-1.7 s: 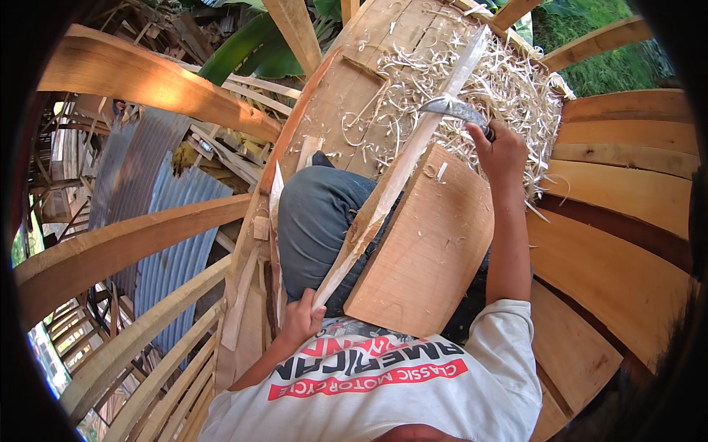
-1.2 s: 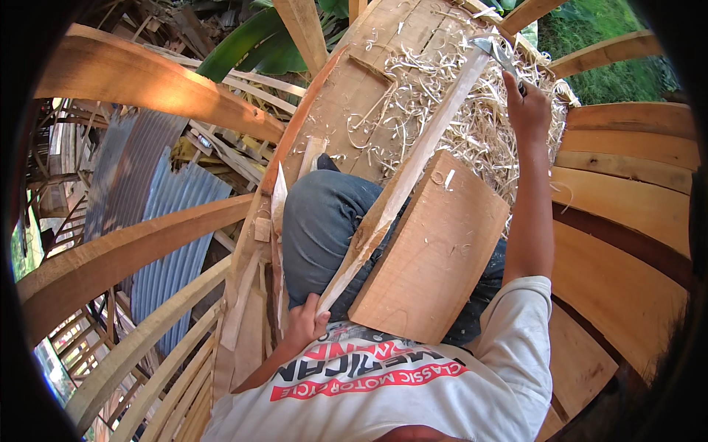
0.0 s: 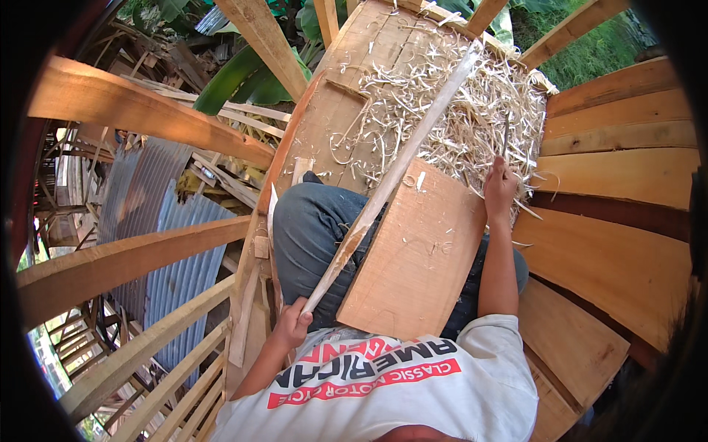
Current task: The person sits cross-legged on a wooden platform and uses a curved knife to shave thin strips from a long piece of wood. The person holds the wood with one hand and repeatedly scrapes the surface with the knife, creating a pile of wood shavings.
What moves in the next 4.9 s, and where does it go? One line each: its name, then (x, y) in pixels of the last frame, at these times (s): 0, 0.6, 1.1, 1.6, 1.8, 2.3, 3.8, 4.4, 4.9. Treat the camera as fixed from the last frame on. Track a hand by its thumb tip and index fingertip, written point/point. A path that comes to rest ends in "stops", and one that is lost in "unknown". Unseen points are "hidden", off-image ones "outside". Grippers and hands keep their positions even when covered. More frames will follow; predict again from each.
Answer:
curved knife with wooden handle: (506, 141) (466, 148) (459, 159) (471, 168) (496, 145) (519, 179) (567, 174) (518, 165) (419, 272)
long pale wooden stick: (384, 190) (356, 188) (349, 196) (377, 219) (365, 226) (434, 221) (461, 248) (419, 231) (423, 212)
left hand: (309, 312)/(310, 311) (297, 301)/(306, 309) (323, 309)/(325, 308) (328, 322)/(326, 323) (338, 300)/(341, 304) (426, 273)/(425, 261) (353, 345)/(339, 321) (333, 348)/(328, 338) (356, 324)/(344, 317)
right hand: (499, 158)/(492, 180) (467, 165)/(480, 180) (462, 178)/(481, 186) (465, 179)/(473, 198) (485, 163)/(484, 182) (495, 192)/(476, 173) (539, 186)/(522, 160) (524, 162)/(493, 163) (424, 287)/(434, 296)

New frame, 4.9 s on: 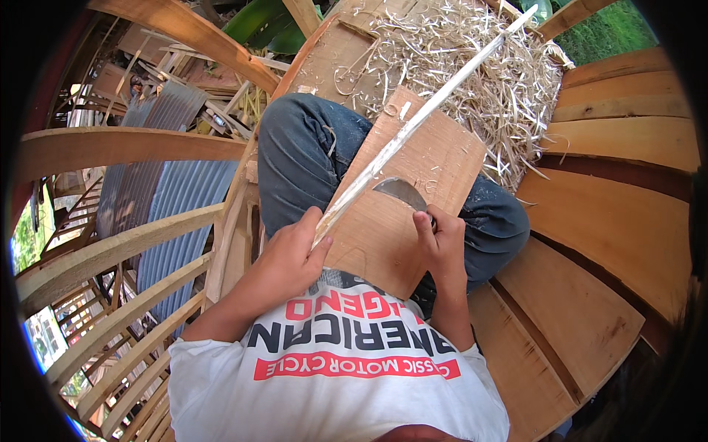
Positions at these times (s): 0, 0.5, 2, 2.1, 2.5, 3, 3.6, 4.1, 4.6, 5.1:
curved knife with wooden handle: (409, 197) (390, 211) (389, 206) (386, 210) (415, 171) (385, 204) (409, 175) stops
long pale wooden stick: (416, 122) (429, 131) (416, 152) (415, 151) (409, 151) stops
left hand: (329, 238)/(318, 230) (337, 249)/(331, 236) (338, 252)/(336, 236) (338, 252)/(336, 236) (339, 243)/(337, 226) (336, 244)/(334, 228) stops
right hand: (412, 212)/(424, 229) (395, 222)/(423, 236) (402, 211)/(431, 230) (402, 212)/(430, 230) (414, 193)/(437, 212) (416, 230)/(408, 221) (415, 221)/(411, 214) (421, 221)/(414, 216) (416, 216)/(408, 213) (417, 214)/(417, 206)

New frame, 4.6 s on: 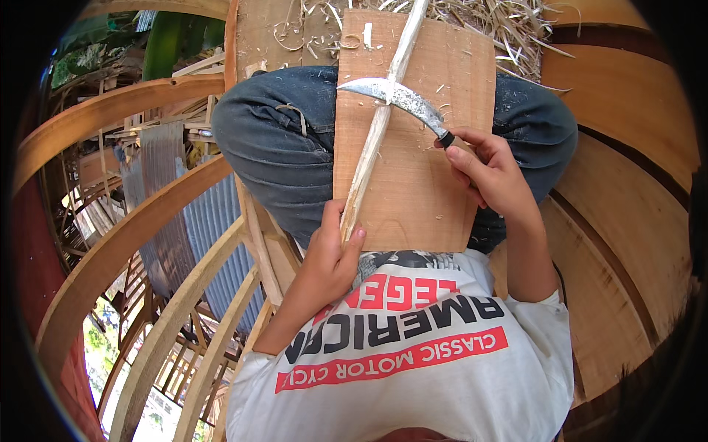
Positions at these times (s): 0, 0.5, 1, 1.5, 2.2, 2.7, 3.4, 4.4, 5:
curved knife with wooden handle: (414, 105) (411, 103) (412, 107) (415, 96) (413, 99) (410, 100) (419, 90) (401, 106) (418, 81)
right hand: (441, 161)/(431, 156) (441, 155)/(437, 143) (433, 159)/(441, 139) (444, 148)/(440, 144) (437, 150)/(447, 129) (431, 155)/(436, 138) (443, 136)/(451, 125) (428, 153)/(438, 145) (439, 124)/(455, 121)

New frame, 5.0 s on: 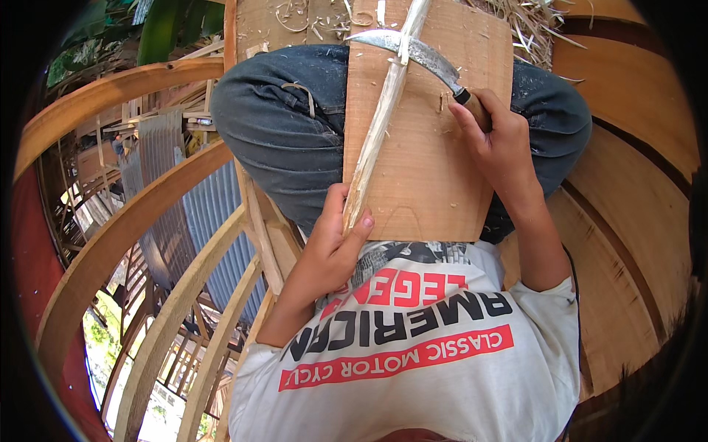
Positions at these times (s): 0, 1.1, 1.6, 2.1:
curved knife with wooden handle: (431, 62) (449, 29) (432, 50) (439, 50)
right hand: (454, 107)/(470, 105) (470, 71)/(492, 80) (463, 84)/(473, 93) (464, 93)/(473, 102)

